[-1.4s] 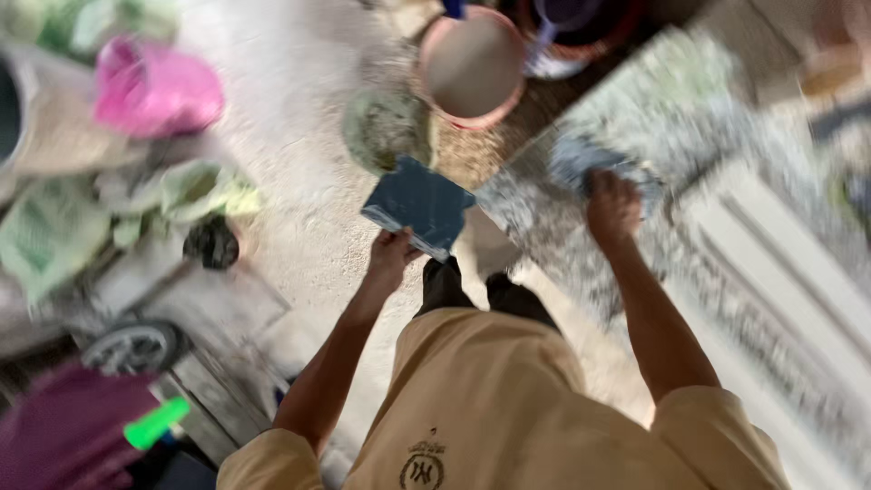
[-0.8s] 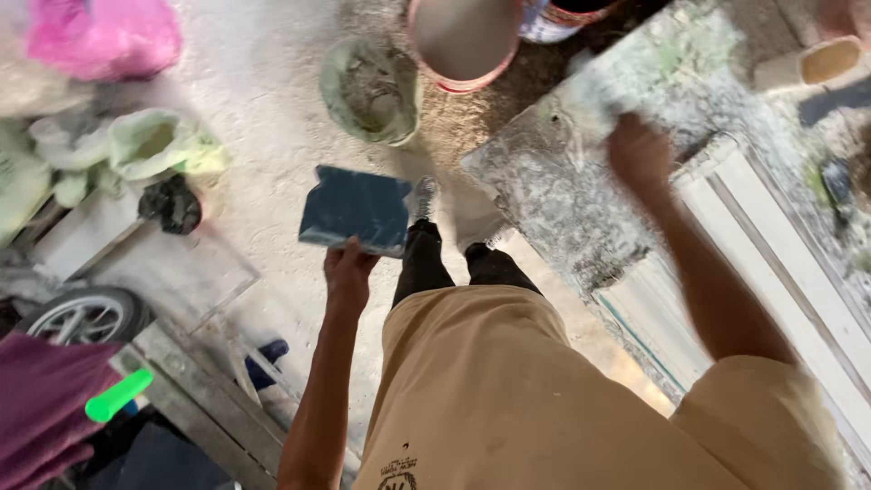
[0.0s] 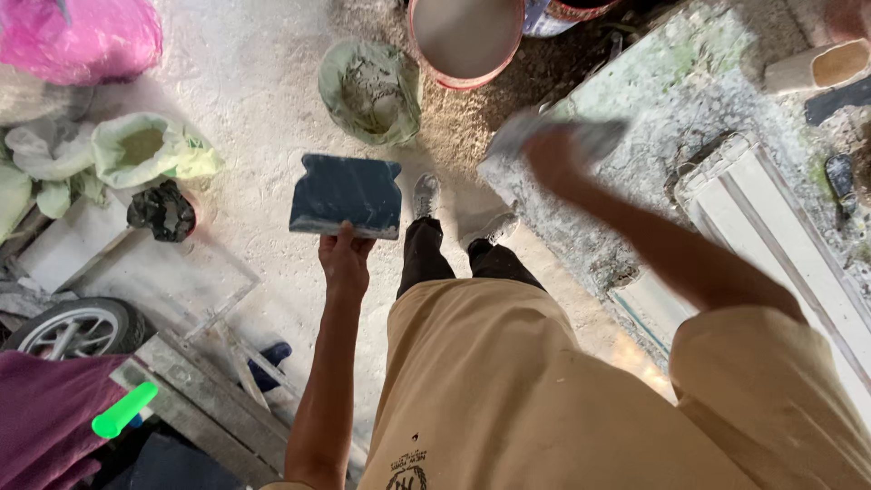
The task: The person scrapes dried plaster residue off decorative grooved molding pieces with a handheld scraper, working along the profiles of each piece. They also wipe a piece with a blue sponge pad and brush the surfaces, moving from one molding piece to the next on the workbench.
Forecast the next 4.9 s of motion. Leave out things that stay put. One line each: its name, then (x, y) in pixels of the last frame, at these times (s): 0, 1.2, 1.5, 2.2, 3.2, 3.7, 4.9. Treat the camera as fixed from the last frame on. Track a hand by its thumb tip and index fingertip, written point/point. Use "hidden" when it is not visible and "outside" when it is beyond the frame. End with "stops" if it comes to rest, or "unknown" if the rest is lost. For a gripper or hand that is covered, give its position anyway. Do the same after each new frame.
blue notched scraper plate: (346, 197) (355, 189) (359, 171) (401, 179) (532, 196) (511, 213) (558, 203)
plaster-speckled rectangular scraper plate: (558, 137) (531, 216) (553, 146) (607, 178) (581, 150) (613, 238) (538, 193)
left hand: (347, 223)/(346, 214) (353, 217)/(353, 210) (355, 201)/(355, 191) (388, 207)/(390, 198) (537, 204)/(528, 209) (541, 206)/(537, 200) (478, 239)/(515, 214)
right hand: (536, 151)/(537, 126) (542, 240)/(518, 213) (547, 171)/(539, 146) (616, 180)/(634, 168) (576, 188)/(574, 181) (599, 257)/(610, 245) (534, 207)/(535, 207)

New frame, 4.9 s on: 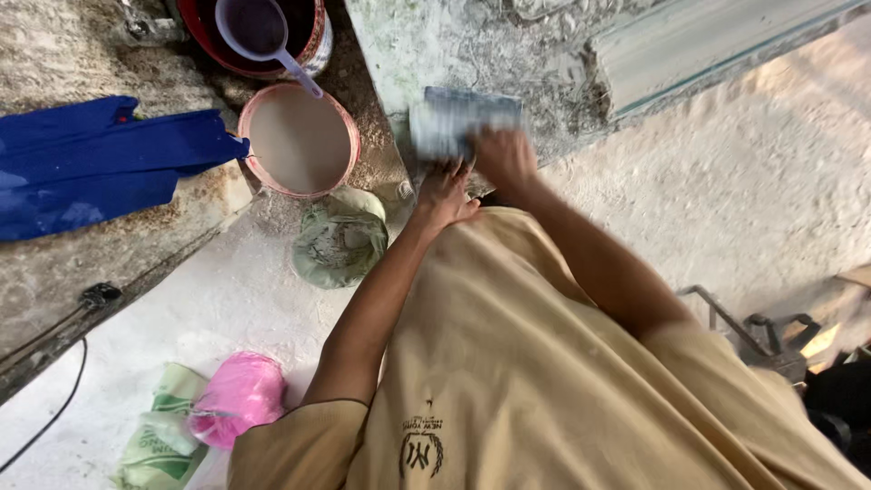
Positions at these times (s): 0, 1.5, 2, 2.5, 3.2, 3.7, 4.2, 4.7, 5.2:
blue notched scraper plate: (476, 109) (462, 90) (485, 101) (278, 156) (290, 191) (280, 179) (288, 153) (268, 159) (356, 127)
plaster-speckled rectangular scraper plate: (456, 132) (521, 81) (460, 129) (414, 70) (365, 5) outside (424, 147) outside (467, 42)
left hand: (480, 206)/(471, 157) (445, 95)/(440, 84) (445, 123)/(462, 113) (292, 190)/(280, 185) (309, 220)/(303, 219) (303, 215)/(298, 214) (298, 191)/(292, 187) (279, 197)/(277, 193) (328, 151)/(334, 151)
right hand: (468, 143)/(469, 139) (538, 121)/(532, 128) (472, 136)/(472, 123) (451, 96)/(440, 81) unknown

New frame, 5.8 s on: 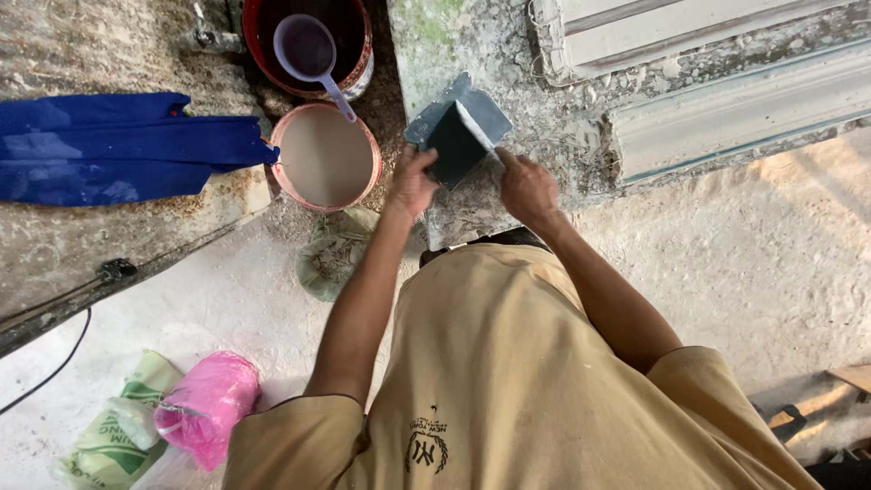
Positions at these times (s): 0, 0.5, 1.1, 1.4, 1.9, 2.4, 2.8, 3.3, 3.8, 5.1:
blue notched scraper plate: (457, 131) (447, 138) (456, 129) (415, 110) (377, 111) (376, 135) (422, 117) (429, 114) (430, 104) (290, 127)
plaster-speckled rectangular scraper plate: (479, 132) (441, 98) (479, 68) (484, 93) (451, 96) (436, 53) (505, 115) (425, 109) (428, 134) (439, 137)
left hand: (437, 143)/(434, 128) (446, 158)/(439, 147) (447, 153)/(439, 142) (396, 141)/(390, 128) (365, 153)/(355, 137) (363, 180)/(361, 161) (425, 160)/(426, 137) (445, 167)/(450, 141) (457, 166)/(450, 137) (298, 167)/(275, 157)
right hand: (509, 167)/(502, 150) (470, 133)/(463, 123) (509, 115)/(505, 104) (484, 99)/(476, 89) (466, 98)/(437, 81) (463, 80)/(468, 75) (507, 121)/(499, 108) (457, 124)/(459, 112) (451, 142)/(436, 110) (443, 123)/(448, 124)

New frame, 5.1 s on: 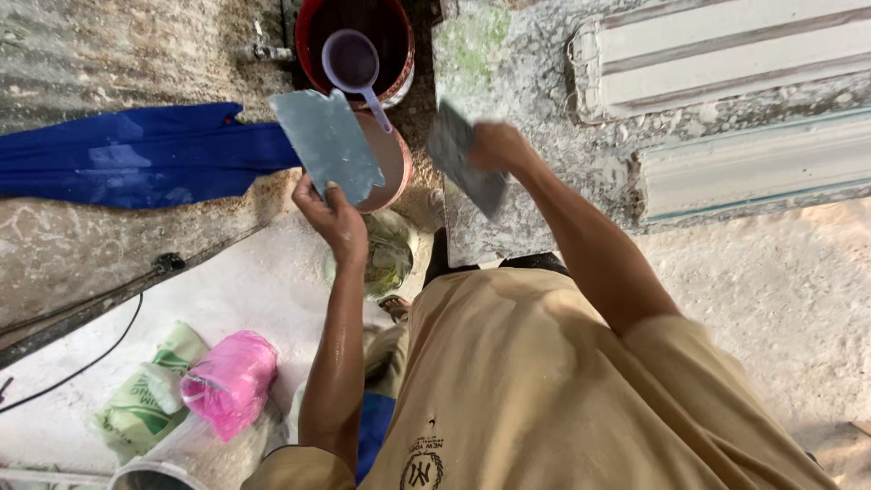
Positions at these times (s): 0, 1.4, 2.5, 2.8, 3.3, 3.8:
blue notched scraper plate: (327, 146) (251, 246) (470, 233) (527, 268) (607, 250) (821, 116)
plaster-speckled rectangular scraper plate: (467, 159) hidden (623, 187) (769, 187) outside outside
left hand: (331, 183)/(311, 172) (290, 279)/(270, 278) (447, 268)/(454, 264) (493, 298)/(493, 285) (557, 284)/(553, 273) (696, 190)/(705, 200)
right hand: (472, 147)/(476, 147) (427, 150)/(426, 137) (641, 212)/(640, 191) (770, 232)/(766, 213) outside outside

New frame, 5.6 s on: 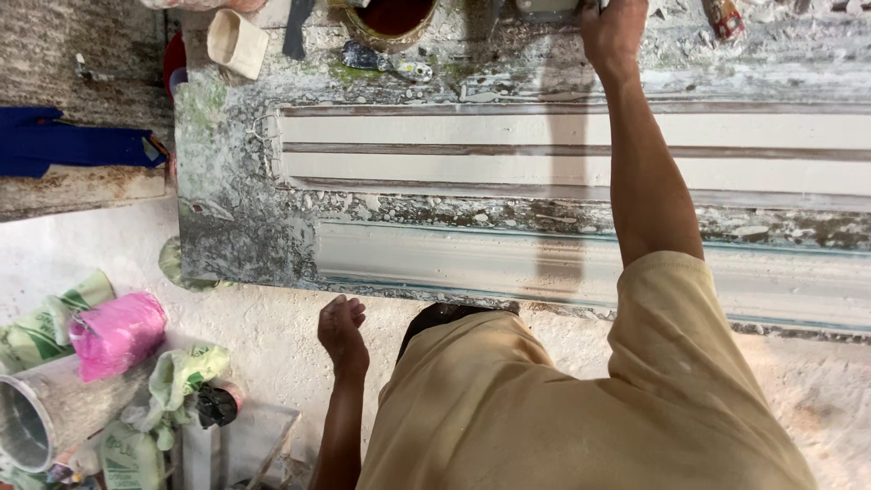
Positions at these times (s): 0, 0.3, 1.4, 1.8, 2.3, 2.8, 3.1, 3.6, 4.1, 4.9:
plaster-crusted putty knife: (384, 63) (384, 63) (384, 63) (384, 63) (384, 63) (384, 63) (384, 63) (384, 63) (361, 49) (362, 206)
left hand: (339, 298)/(347, 298) (350, 279)/(366, 277) (486, 295)/(481, 266) (558, 289)/(521, 243) (560, 270)/(517, 225) (558, 248)/(516, 199) (556, 253)/(526, 216) (452, 381)/(432, 373) (406, 378)/(394, 375) (397, 231)/(397, 227)

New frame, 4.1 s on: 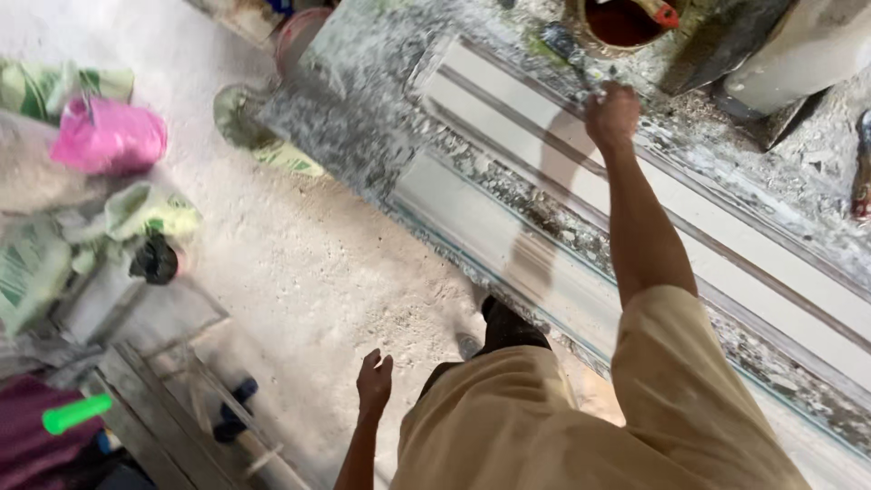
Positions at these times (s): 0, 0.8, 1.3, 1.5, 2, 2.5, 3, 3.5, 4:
plaster-crusted putty knife: (572, 57) (470, 181) (428, 199) (397, 194) (368, 175) (390, 187) (389, 190) (393, 178) (387, 189)
putty knife with reddish wooden handle: (863, 166) (863, 166) outside outside (424, 182) (316, 157) (284, 153) (275, 117) (302, 161)
left hand: (391, 351)/(378, 342) (492, 220)/(487, 218) (438, 232)/(440, 230) (403, 229)/(405, 238) (359, 184)/(371, 192) (381, 199)/(385, 217) (387, 194)/(394, 214) (386, 195)/(394, 215) (381, 197)/(391, 219)
right hand: (580, 80)/(596, 71) (529, 243)/(536, 222) (864, 205)/outside (849, 205)/(834, 212) (448, 229)/(460, 211) (379, 205)/(384, 213) (372, 197)/(380, 197) (363, 178)/(374, 174) (381, 202)/(390, 207)

